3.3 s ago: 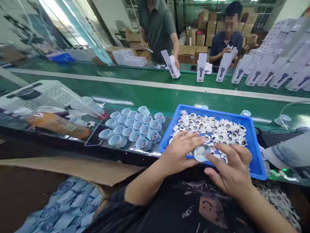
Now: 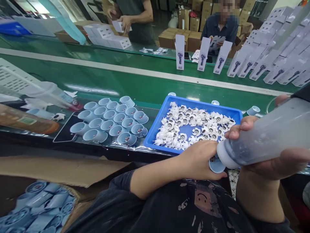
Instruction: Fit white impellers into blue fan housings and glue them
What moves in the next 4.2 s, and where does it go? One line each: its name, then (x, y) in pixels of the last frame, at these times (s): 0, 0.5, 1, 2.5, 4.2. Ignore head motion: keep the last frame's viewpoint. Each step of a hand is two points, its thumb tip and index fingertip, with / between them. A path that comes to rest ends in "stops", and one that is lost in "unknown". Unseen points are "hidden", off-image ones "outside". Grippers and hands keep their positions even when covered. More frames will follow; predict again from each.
translucent glue bottle: (266, 135) (265, 133) (269, 141) (269, 141) hidden
light blue fan housing: (217, 164) (215, 161) (166, 121) (173, 152) (152, 93)
light blue fan housing: (126, 102) (126, 102) (126, 102) (126, 102) (167, 112)
left hand: (226, 177)/(223, 156) (220, 175)/(222, 149) (173, 125)/(166, 111) (186, 156)/(190, 143) (172, 118)/(167, 97)

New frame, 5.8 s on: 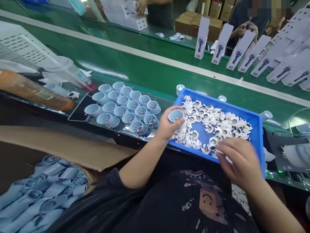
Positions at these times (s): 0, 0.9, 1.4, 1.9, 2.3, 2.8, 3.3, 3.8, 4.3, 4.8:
translucent glue bottle: (298, 155) (298, 155) (298, 155) (298, 155) (298, 155) (298, 155) (309, 158) outside outside (305, 152)
light blue fan housing: (177, 118) (182, 135) (192, 155) (170, 87) (166, 86) (163, 86) stops
light blue fan housing: (153, 107) (153, 107) (153, 107) (153, 107) (153, 107) (157, 104) (220, 129) (236, 173) (234, 170) (183, 120)
white impeller: (218, 150) (212, 139) hidden hidden hidden hidden hidden hidden hidden hidden
left hand: (185, 119)/(180, 108) (193, 146)/(195, 123) (201, 154)/(210, 140) (175, 94)/(170, 77) unknown
right hand: (210, 149)/(210, 142) (217, 141)/(207, 133) (200, 147)/(198, 150) (265, 172)/(250, 171) (250, 177)/(244, 175) unknown

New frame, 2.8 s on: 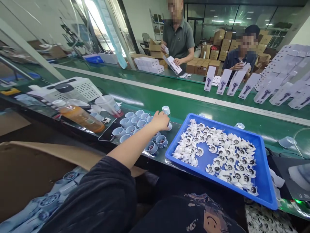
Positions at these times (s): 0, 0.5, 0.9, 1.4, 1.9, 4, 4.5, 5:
translucent glue bottle: (300, 177) (304, 176) (307, 174) (303, 173) (303, 169) hidden hidden hidden
light blue fan housing: (167, 126) (218, 146) (239, 191) (238, 190) (190, 140) (153, 96) (161, 109) (161, 109)
light blue fan housing: (158, 123) (158, 123) (158, 123) (158, 123) (158, 123) (158, 123) (158, 123) (182, 102)
left hand: (168, 129)/(169, 124) (214, 158)/(222, 135) (250, 209)/(244, 187) (245, 208)/(243, 183) (197, 142)/(191, 133) (160, 101)/(155, 95) (163, 118)/(161, 113) (184, 110)/(183, 96)

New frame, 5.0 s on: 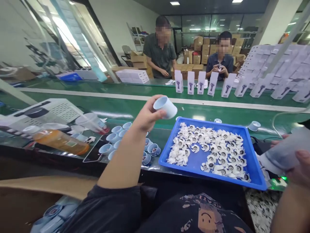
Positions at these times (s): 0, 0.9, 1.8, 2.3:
light blue fan housing: (165, 107) (228, 183) (175, 144) (177, 142)
white impeller: hidden (213, 149) (197, 148) (195, 152)
left hand: (169, 115)/(167, 102) (238, 198)/(233, 174) (184, 145)/(179, 136) (187, 147)/(177, 135)

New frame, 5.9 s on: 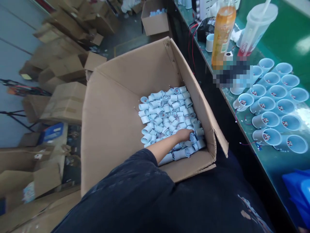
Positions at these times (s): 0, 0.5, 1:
bunch of light blue housings: (193, 137) (194, 135) (211, 75)
left hand: (193, 138)/(193, 134) (202, 135)/(200, 136) (203, 73)/(207, 69)

